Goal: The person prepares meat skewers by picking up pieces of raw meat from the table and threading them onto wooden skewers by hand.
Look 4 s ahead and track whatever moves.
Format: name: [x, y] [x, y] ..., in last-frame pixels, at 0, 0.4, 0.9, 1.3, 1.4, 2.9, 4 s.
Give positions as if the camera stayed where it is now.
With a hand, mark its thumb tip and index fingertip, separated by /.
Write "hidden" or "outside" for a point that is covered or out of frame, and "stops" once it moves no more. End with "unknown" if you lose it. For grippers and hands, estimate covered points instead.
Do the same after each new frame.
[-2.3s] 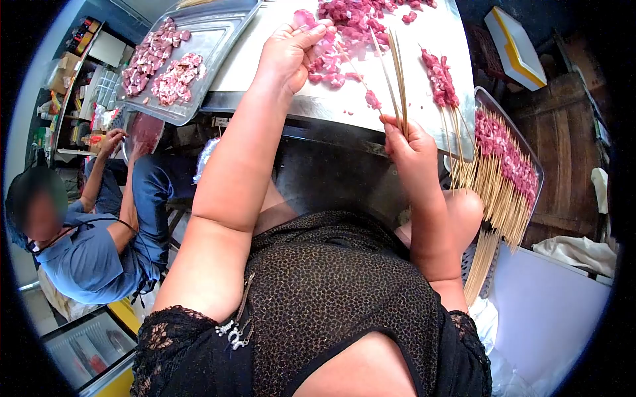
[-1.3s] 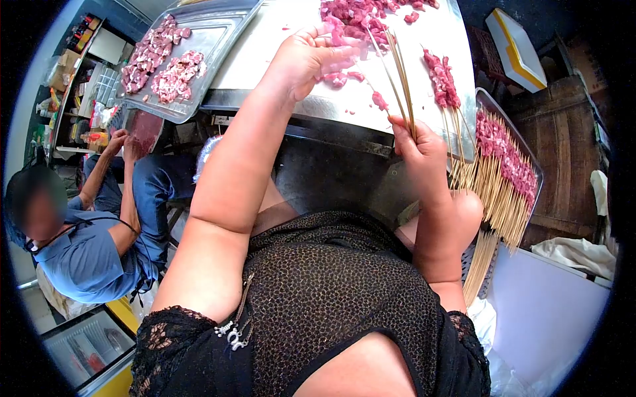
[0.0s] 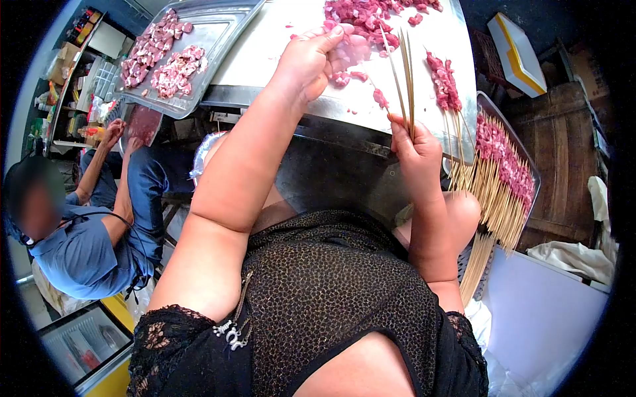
bundle of bare wooden skewers: [408, 85] [407, 84] [408, 85] [407, 83] hidden [376, 106] [446, 113]
wooden skewer with meat: [378, 94] [376, 93] [376, 95] [374, 93] hidden [353, 105] [412, 89]
left hand: [341, 28]/[354, 30] [345, 34]/[358, 36] [336, 25]/[351, 23] [333, 26]/[348, 23] [328, 22]/[343, 20] [345, 57]/[352, 63] [336, 47]/[344, 55]

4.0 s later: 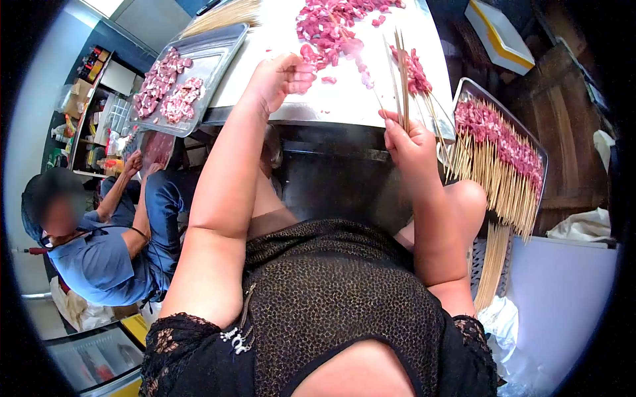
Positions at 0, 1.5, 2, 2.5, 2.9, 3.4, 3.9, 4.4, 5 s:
bundle of bare wooden skewers: [402, 89] [381, 95] [383, 93] [397, 88] [380, 98] [378, 97] [381, 91] [382, 91] [394, 82]
wooden skewer with meat: [365, 75] [338, 86] [341, 83] [355, 77] [339, 80] [335, 82] [337, 82] [342, 82] [348, 72]
left hand: [296, 57]/[306, 63] [286, 37]/[298, 37] [295, 34]/[317, 35] [310, 42]/[326, 45] [291, 34]/[308, 34] [293, 37]/[310, 37] [307, 39]/[324, 39] [331, 51]/[350, 60] [316, 32]/[339, 41]
right hand: [389, 123]/[379, 115] [378, 131]/[373, 124] [380, 130]/[375, 124] [387, 123]/[381, 118] [380, 126]/[379, 119] [372, 129]/[367, 122] [370, 126]/[360, 122] [370, 126]/[363, 121] [377, 121]/[373, 108]

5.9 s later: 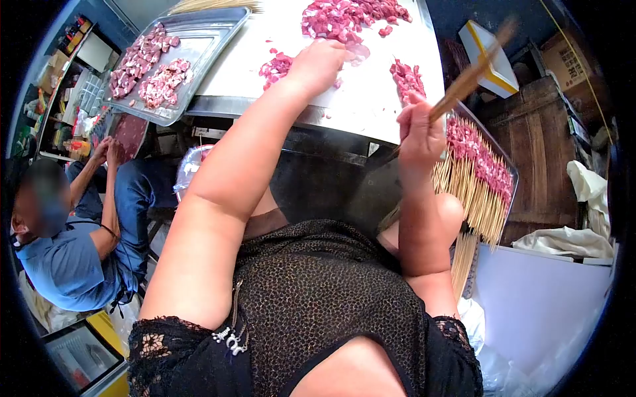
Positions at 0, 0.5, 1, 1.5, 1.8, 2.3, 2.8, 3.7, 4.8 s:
bundle of bare wooden skewers: [459, 89] [404, 93] [396, 105] [393, 106] stops
left hand: [338, 61]/[346, 56] [329, 45]/[330, 47] [304, 38]/[306, 45] [317, 32]/[332, 33] [314, 27]/[323, 27] [320, 34]/[331, 33] [325, 38]/[333, 34] [326, 40]/[337, 39] [305, 30]/[318, 29]
right hand: [424, 108]/[410, 99] [398, 122]/[382, 128] [391, 131]/[380, 137] [380, 135]/[375, 128] stops

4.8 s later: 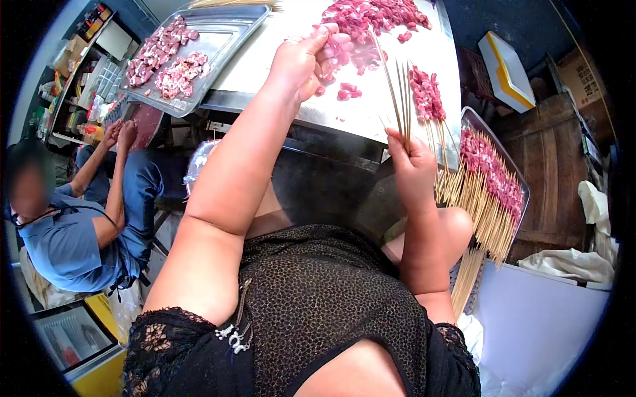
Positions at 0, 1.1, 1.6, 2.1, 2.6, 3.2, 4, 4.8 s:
bundle of bare wooden skewers: [404, 111] [420, 106] [402, 109] [395, 111] [398, 110] [413, 107] [410, 110] [404, 109]
wooden skewer with meat: [362, 87] [383, 82] [360, 91] [354, 92] [358, 93] [373, 83] [368, 90] [362, 91]
left hand: [322, 30]/[336, 30] [322, 74]/[323, 69] [312, 40]/[314, 44] [315, 33]/[328, 36] [322, 35]/[335, 38] [356, 59]/[361, 66] [333, 43]/[341, 41] [322, 30]/[340, 34]
right hand: [393, 139]/[391, 132] [400, 132]/[395, 125] [385, 139]/[379, 132] [381, 140]/[377, 133] [386, 139]/[383, 134] [395, 131]/[390, 124] [394, 138]/[388, 130] [388, 140]/[384, 134]

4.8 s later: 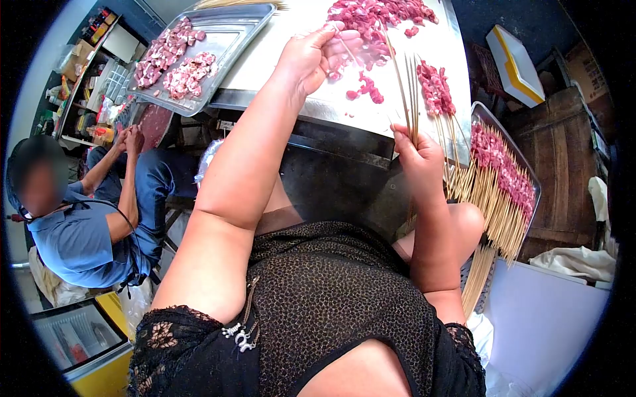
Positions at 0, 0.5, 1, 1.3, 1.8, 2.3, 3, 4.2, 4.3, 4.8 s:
bundle of bare wooden skewers: [412, 103] [414, 103] [418, 101] [427, 99] [423, 99] [419, 102] [411, 104] [415, 112] [415, 110] [491, 76]
wooden skewer with meat: [370, 86] [372, 86] [376, 79] [385, 74] [380, 77] [375, 81] [365, 84] [376, 77] [374, 76] [453, 53]
left hand: [328, 26]/[346, 29] [336, 35]/[351, 37] [354, 39]/[371, 41] [332, 33]/[340, 36] [318, 81]/[315, 80] [328, 41]/[331, 41] [324, 21]/[339, 22] [366, 44]/[382, 45] [363, 40]/[382, 47] outside/[333, 4]
right hand: [397, 135]/[394, 129] [401, 134]/[399, 126] [398, 131]/[392, 124] [408, 126]/[403, 118] [405, 128]/[400, 120] [401, 133]/[396, 125] [395, 135]/[391, 128] [398, 133]/[389, 127] [394, 131]/[386, 124] [474, 119]/[471, 111]

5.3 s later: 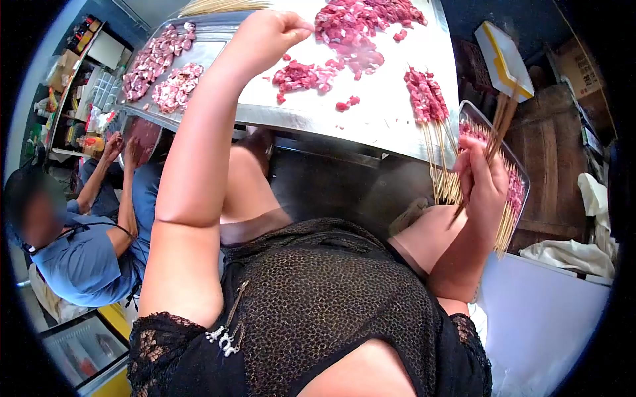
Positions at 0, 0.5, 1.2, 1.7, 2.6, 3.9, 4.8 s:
bundle of bare wooden skewers: [500, 127] [390, 118] [399, 111] [393, 113] [404, 110] [400, 111] [398, 108]
piece of raw meat: hidden hidden [315, 36] [307, 37] [318, 33] [318, 38] [331, 40]
left hand: [307, 38]/[304, 31] [302, 56]/[301, 55] [313, 41]/[319, 45] [321, 43]/[321, 42] [330, 45]/[329, 40] [329, 44]/[335, 43] [341, 48]/[347, 49]
right hand: [480, 147]/[464, 142] [390, 153]/[374, 164] [386, 143]/[384, 134] [383, 145]/[381, 137] [394, 146]/[390, 138] [386, 143]/[384, 135] [380, 142]/[378, 134]

